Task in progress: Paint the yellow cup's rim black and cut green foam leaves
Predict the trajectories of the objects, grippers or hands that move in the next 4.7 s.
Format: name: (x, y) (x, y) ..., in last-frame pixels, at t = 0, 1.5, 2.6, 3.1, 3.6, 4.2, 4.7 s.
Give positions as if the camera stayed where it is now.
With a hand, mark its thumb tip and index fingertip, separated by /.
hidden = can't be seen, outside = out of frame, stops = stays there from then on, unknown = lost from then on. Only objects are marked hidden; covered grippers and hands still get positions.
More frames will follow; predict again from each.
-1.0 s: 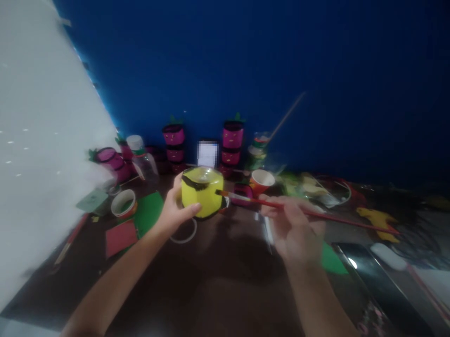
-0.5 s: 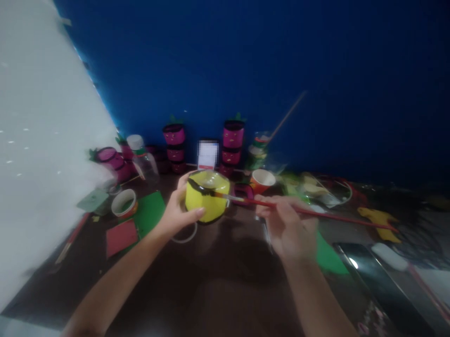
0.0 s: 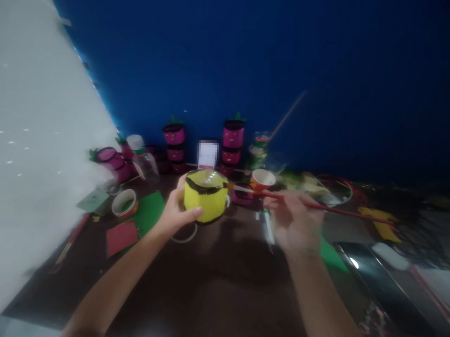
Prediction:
yellow cup with black rim: (206, 197) (201, 223) (202, 223) (203, 223) (203, 223) (204, 224) (208, 233)
long red paintbrush: (302, 203) (266, 220) (277, 233) (271, 235) (271, 234) (282, 234) (269, 192)
left hand: (200, 208)/(204, 183) (193, 227)/(201, 214) (197, 228)/(203, 217) (198, 230)/(204, 217) (198, 229)/(205, 216) (199, 228)/(206, 216) (201, 233)/(209, 221)
right hand: (285, 191)/(284, 197) (260, 212)/(259, 218) (257, 222)/(252, 226) (249, 224)/(243, 226) (249, 222)/(245, 226) (260, 221)/(255, 222) (254, 196)/(249, 207)

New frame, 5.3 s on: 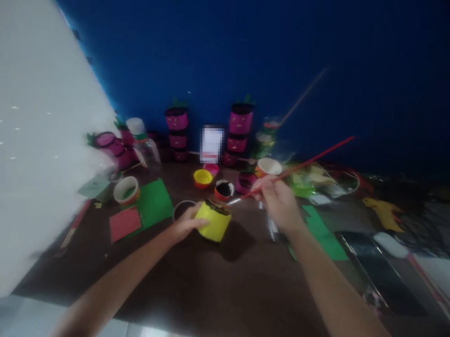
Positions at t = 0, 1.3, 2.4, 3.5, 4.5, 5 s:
yellow cup with black rim: (213, 220) (214, 220) (211, 214) (208, 211) (206, 209) (188, 200)
long red paintbrush: (283, 174) (284, 170) (283, 203) (283, 223) (286, 220) (294, 204)
left hand: (206, 220)/(213, 211) (207, 221)/(214, 211) (206, 218)/(212, 207) (205, 215)/(212, 206) (200, 212)/(210, 205) (176, 195)/(195, 191)
right hand: (264, 180)/(256, 190) (261, 175)/(254, 185) (267, 196)/(272, 201) (256, 208)/(262, 217) (261, 206)/(266, 215) (255, 192)/(258, 198)

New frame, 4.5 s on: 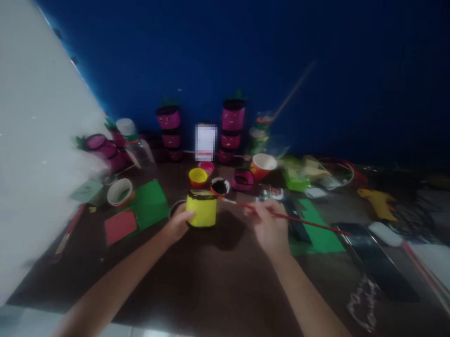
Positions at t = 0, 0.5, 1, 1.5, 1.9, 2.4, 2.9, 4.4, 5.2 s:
yellow cup with black rim: (201, 208) (182, 200) (181, 203) (188, 210) (190, 212) (190, 211) (188, 212) (180, 213) (180, 216)
long red paintbrush: (280, 215) (287, 199) (267, 192) (267, 209) (268, 212) (271, 212) (275, 212) (248, 203) (245, 202)
left hand: (195, 211)/(205, 203) (170, 195)/(189, 190) (167, 196)/(193, 195) (173, 206)/(197, 198) (175, 210)/(197, 200) (175, 209)/(198, 199) (173, 209)/(198, 197) (166, 206)/(194, 203) (164, 207)/(197, 204)
right hand: (254, 202)/(260, 211) (249, 188)/(252, 195) (234, 186)/(239, 193) (250, 197)/(250, 207) (244, 200)/(244, 209) (243, 199)/(244, 208) (246, 199)/(246, 207) (238, 194)/(239, 203) (232, 199)/(232, 202)

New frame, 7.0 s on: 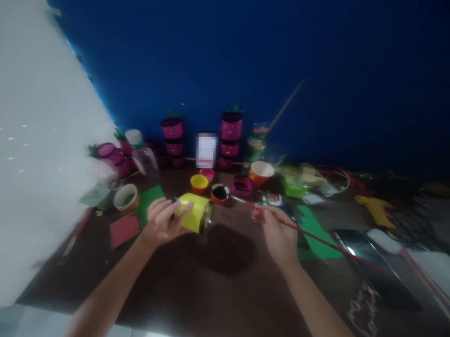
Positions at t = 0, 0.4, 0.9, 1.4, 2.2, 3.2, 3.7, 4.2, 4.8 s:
yellow cup with black rim: (195, 213) (197, 215) (198, 218) (199, 216) (203, 219) (202, 218) (202, 219) stops
long red paintbrush: (297, 229) (269, 207) (270, 210) (261, 211) (279, 210) (282, 217) (292, 219) (288, 213) (274, 207)
left hand: (192, 222)/(190, 207) (188, 216)/(195, 217) (191, 222)/(196, 218) (195, 224)/(199, 215) (194, 221)/(203, 220) (194, 220)/(200, 219) (195, 220)/(200, 217) (194, 222)/(200, 220) (195, 223)/(199, 223)
right hand: (263, 210)/(259, 207) (236, 198)/(233, 198) (235, 197)/(233, 197) (258, 206)/(253, 209) (249, 219)/(244, 223) (242, 222)/(241, 226) (252, 218)/(250, 221) (257, 214)/(254, 218) (256, 207)/(255, 213)

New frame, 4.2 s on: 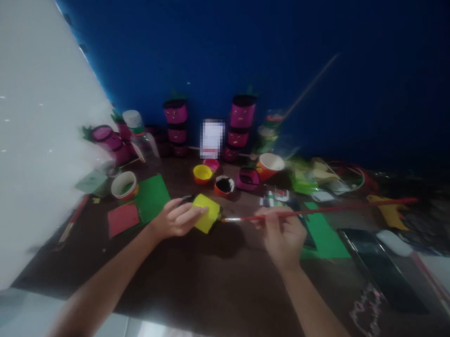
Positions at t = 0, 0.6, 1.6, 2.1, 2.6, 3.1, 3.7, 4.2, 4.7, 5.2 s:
long red paintbrush: (306, 212) (288, 204) (265, 208) (260, 210) (284, 202) (269, 205) (277, 202) (256, 210) (269, 207) (266, 207)
left hand: (196, 214)/(203, 213) (197, 215)/(202, 216) (198, 219)/(204, 220) (199, 221)/(204, 221) (197, 218)/(202, 220) (197, 216)/(201, 222) stops
right hand: (268, 210)/(264, 214) (267, 203)/(264, 208) (265, 204)/(261, 209) (264, 203)/(261, 207) (278, 199)/(273, 204) (266, 200)/(265, 206) (274, 198)/(270, 203) (262, 203)/(258, 205) (274, 198)/(270, 203) (268, 198)/(267, 205)

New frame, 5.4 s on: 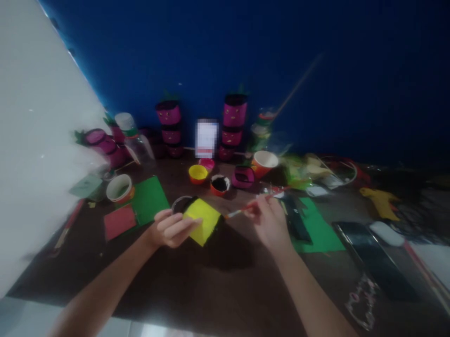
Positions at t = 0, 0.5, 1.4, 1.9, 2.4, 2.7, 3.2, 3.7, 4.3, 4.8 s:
yellow cup with black rim: (202, 222) (191, 210) (183, 198) (195, 214) (202, 222) stops
long red paintbrush: (259, 203) (281, 197) (270, 193) (297, 197) (265, 211) (270, 206) (284, 206) (299, 212) (314, 218) (300, 210)
left hand: (194, 220)/(197, 225) (194, 221)/(180, 194) (191, 208)/(170, 186) (192, 219)/(188, 209) (186, 220)/(186, 219) (186, 223)/(189, 228) (187, 222)/(186, 219) stops
right hand: (260, 196)/(260, 202) (273, 191)/(271, 198) (237, 186)/(233, 187) (279, 187)/(273, 191) (263, 201)/(257, 211) (264, 201)/(259, 210) (272, 203)/(266, 211) (272, 213)/(264, 220) (274, 221)/(264, 225) (276, 209)/(267, 215)

